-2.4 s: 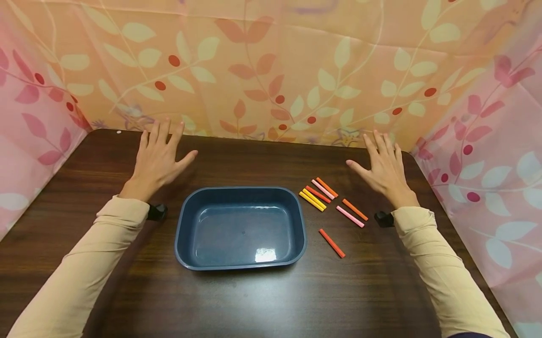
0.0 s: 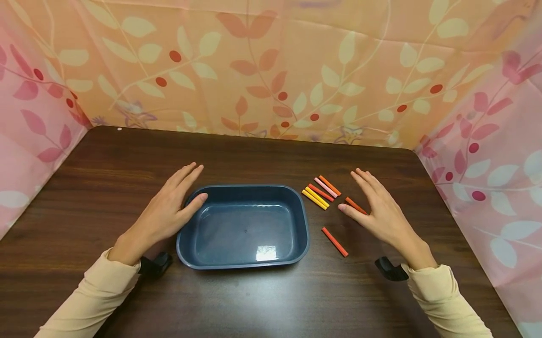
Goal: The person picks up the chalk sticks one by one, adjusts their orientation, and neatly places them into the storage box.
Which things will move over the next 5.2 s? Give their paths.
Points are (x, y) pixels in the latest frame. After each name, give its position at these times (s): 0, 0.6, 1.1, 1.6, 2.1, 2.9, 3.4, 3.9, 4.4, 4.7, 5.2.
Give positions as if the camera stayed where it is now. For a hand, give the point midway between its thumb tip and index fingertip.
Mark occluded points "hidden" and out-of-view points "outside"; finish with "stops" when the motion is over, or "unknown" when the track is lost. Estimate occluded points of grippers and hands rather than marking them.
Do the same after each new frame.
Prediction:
red chalk stick: (335, 242) (335, 242) (335, 242) (335, 242) (335, 242) (335, 231) (326, 220) (314, 212) (295, 205) (283, 202) (268, 201)
left hand: (203, 182) (211, 196) stops
right hand: (345, 190) (336, 208) (329, 221) (324, 234) (326, 241) (329, 229) (320, 217) (307, 209) (289, 203) (276, 199) (260, 197)

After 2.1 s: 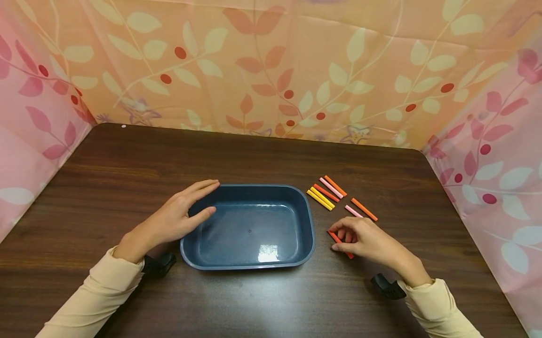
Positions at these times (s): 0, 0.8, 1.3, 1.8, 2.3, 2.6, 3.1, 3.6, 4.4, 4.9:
red chalk stick: (340, 244) (341, 233) (332, 221) (319, 213) (300, 206) (288, 203) (272, 201) (261, 202) (241, 206) (232, 214)
right hand: (331, 242) (335, 231) (326, 219) (313, 210) (295, 203) (281, 199) (265, 198) (254, 197) (236, 200) (227, 209)

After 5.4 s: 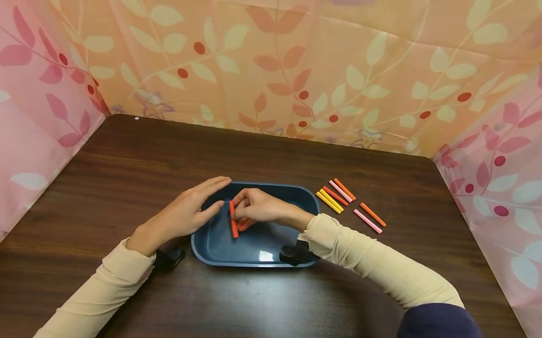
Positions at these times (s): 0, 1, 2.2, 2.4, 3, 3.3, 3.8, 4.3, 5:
red chalk stick: (234, 219) (216, 224) (221, 224) stops
right hand: (230, 214) (222, 219) (250, 210) (255, 208) (273, 201) (284, 197) (299, 192) (311, 187) (325, 189)

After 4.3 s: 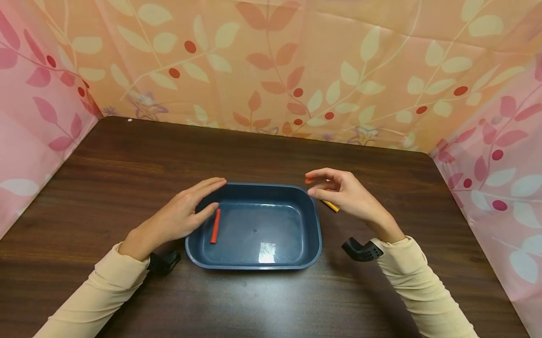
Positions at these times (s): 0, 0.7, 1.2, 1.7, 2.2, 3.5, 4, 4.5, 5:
red chalk stick: (332, 194) (332, 194) (332, 194) (332, 194) (331, 194) (331, 191) (328, 190) (322, 189) (310, 191)
right hand: (306, 186) (322, 187) (328, 188) (328, 190) (326, 191) (325, 186) (322, 185) (316, 183) (303, 184)

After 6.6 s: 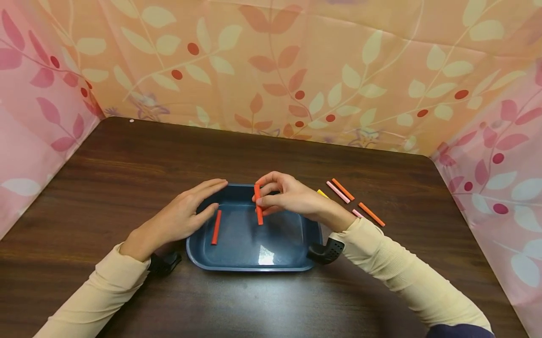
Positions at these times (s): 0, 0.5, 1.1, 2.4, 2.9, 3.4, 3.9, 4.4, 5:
red chalk stick: (258, 204) (248, 213) (238, 224) (221, 229) stops
right hand: (255, 195) (242, 204) (231, 216) (224, 221) (233, 215) (246, 206) (268, 199) (303, 193) (345, 196)

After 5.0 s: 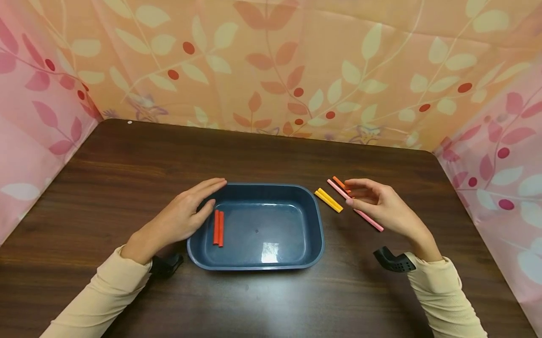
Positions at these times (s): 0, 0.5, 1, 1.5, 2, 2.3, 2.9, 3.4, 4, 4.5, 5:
pink chalk stick: (368, 219) (368, 219) (368, 219) (368, 221) (365, 216) (362, 212) (349, 210) (338, 204) (319, 201) (298, 202) (280, 201)
right hand: (345, 195) (353, 203) (357, 213) (361, 219) (358, 213) (355, 209) (345, 207) (334, 200) (313, 196) (292, 195) (274, 193)

